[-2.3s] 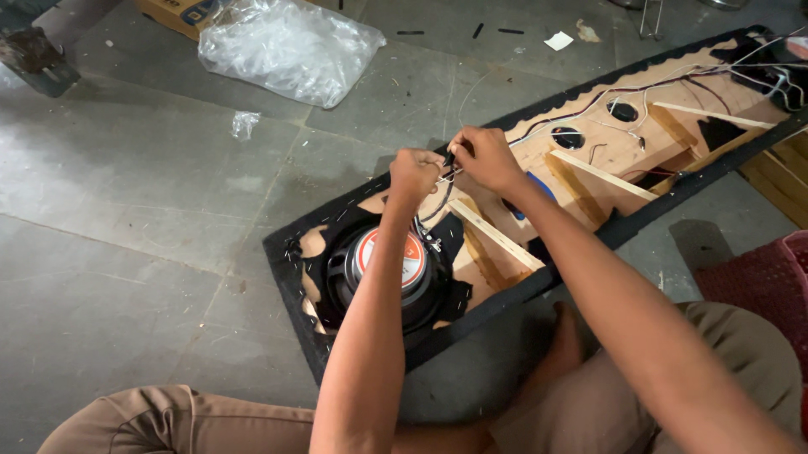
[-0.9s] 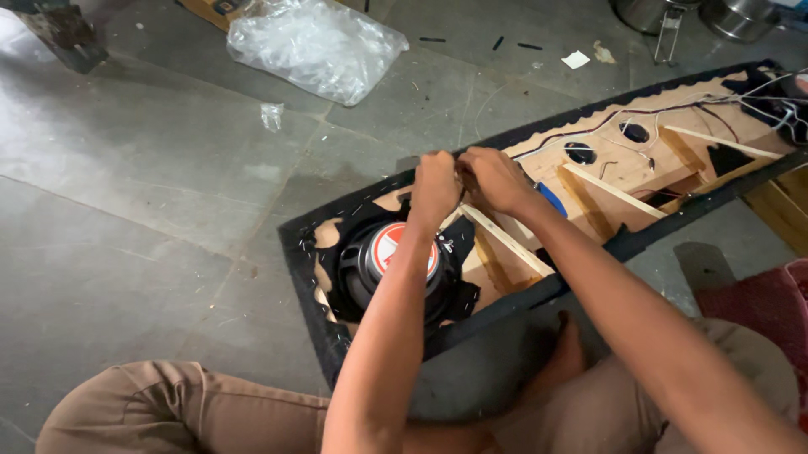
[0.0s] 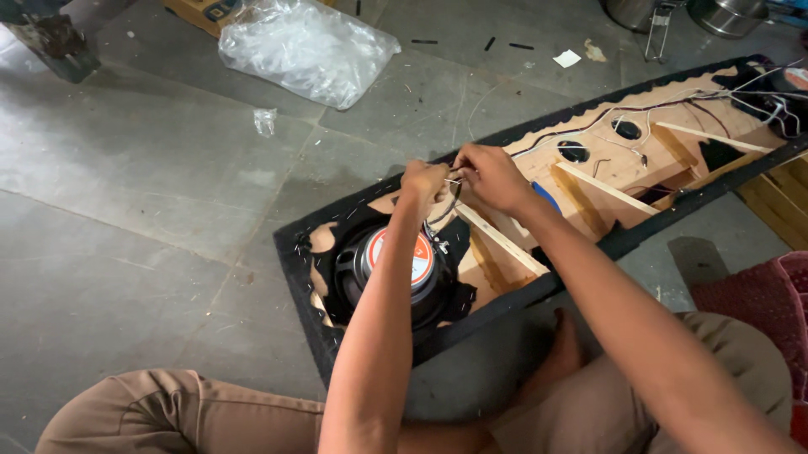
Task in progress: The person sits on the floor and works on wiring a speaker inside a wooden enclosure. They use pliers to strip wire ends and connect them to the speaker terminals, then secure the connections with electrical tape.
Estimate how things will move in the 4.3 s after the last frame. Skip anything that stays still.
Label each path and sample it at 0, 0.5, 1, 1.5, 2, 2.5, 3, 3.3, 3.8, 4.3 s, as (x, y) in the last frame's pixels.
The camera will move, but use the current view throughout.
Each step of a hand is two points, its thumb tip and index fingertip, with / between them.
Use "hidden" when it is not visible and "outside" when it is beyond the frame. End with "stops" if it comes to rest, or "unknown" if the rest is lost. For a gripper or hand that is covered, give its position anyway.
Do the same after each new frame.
right hand: (461, 169)/(460, 162) (460, 161)/(461, 163) (461, 171)/(448, 152) (459, 175)/(457, 169) (459, 192)/(455, 163) (465, 163)/(463, 161) (465, 170)/(458, 167) (466, 175)/(457, 163) (462, 171)/(462, 165) (459, 182)/(458, 165)

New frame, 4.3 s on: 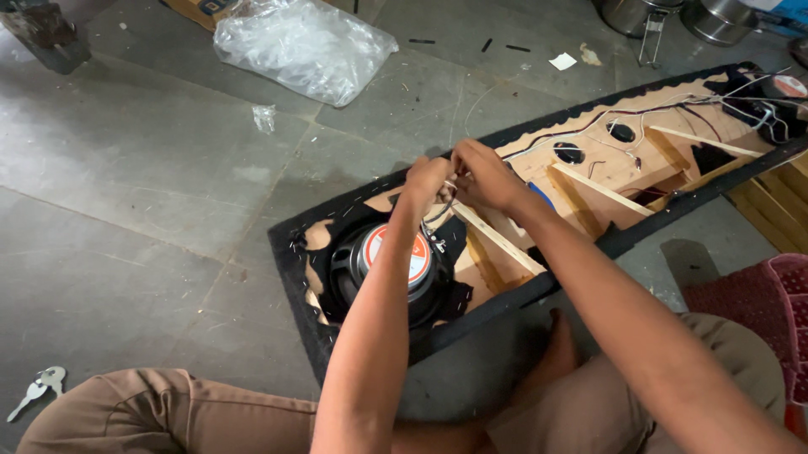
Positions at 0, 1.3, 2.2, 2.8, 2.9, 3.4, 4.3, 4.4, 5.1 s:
black and white speaker wires: (451, 189) (456, 188) (488, 159) (487, 160) (483, 163) (476, 176) (492, 172) stops
roll of black electrical tape: hidden (506, 188) (510, 191) (500, 166) (498, 167) (496, 179) (505, 184) (503, 183) (522, 167)
left hand: (448, 168)/(450, 173) (453, 170)/(449, 171) (489, 165)/(475, 155) (469, 173)/(473, 162) (472, 173)/(472, 149) (474, 183)/(478, 168) (483, 184)/(479, 160) (481, 187)/(483, 172) (513, 186)/(511, 180)
right hand: (458, 183)/(458, 165) (462, 177)/(460, 173) (517, 207)/(517, 194) (505, 179)/(505, 154) (507, 180)/(504, 155) (504, 190)/(493, 167) (505, 185)/(492, 174) (506, 184)/(494, 171) (522, 165)/(518, 160)

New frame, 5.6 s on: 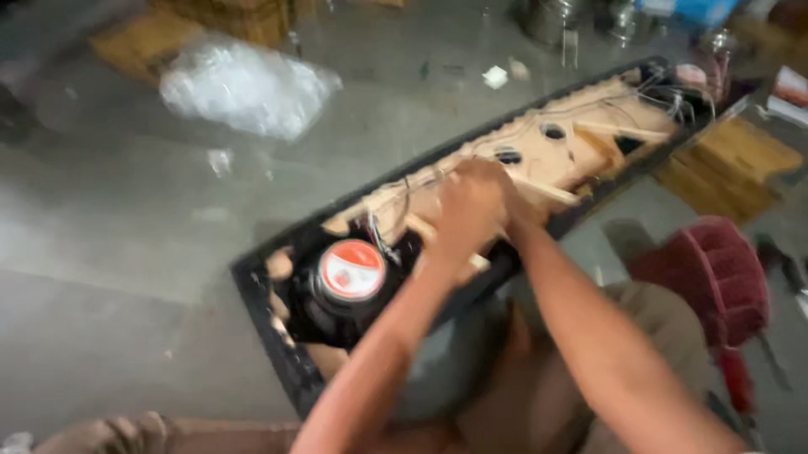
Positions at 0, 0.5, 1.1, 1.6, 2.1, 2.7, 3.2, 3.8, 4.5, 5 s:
black and white speaker wires: (407, 189) (407, 189) (407, 189) (394, 190) (383, 196) (372, 189) (380, 191) (383, 196) stops
short strip of black tape: hidden (420, 177) (425, 183) (425, 134) (375, 140) (386, 139) (387, 139) (389, 174) (386, 181) (387, 182)
left hand: (484, 215)/(479, 187) (419, 193)/(427, 182) (427, 196)/(418, 158) (352, 181)/(340, 169) (373, 199)/(379, 193) (382, 189)/(377, 186) (381, 187)/(385, 187) (373, 196)/(381, 192) (377, 192)/(387, 193) (378, 191)/(388, 193)
right hand: (457, 181)/(460, 161) (429, 175)/(431, 185) (430, 176)/(435, 184) (433, 166)/(431, 143) (391, 191)/(384, 139) (394, 186)/(392, 137) (401, 184)/(391, 137) (395, 177)/(390, 164) (390, 184)/(389, 178) (393, 187)/(392, 178)

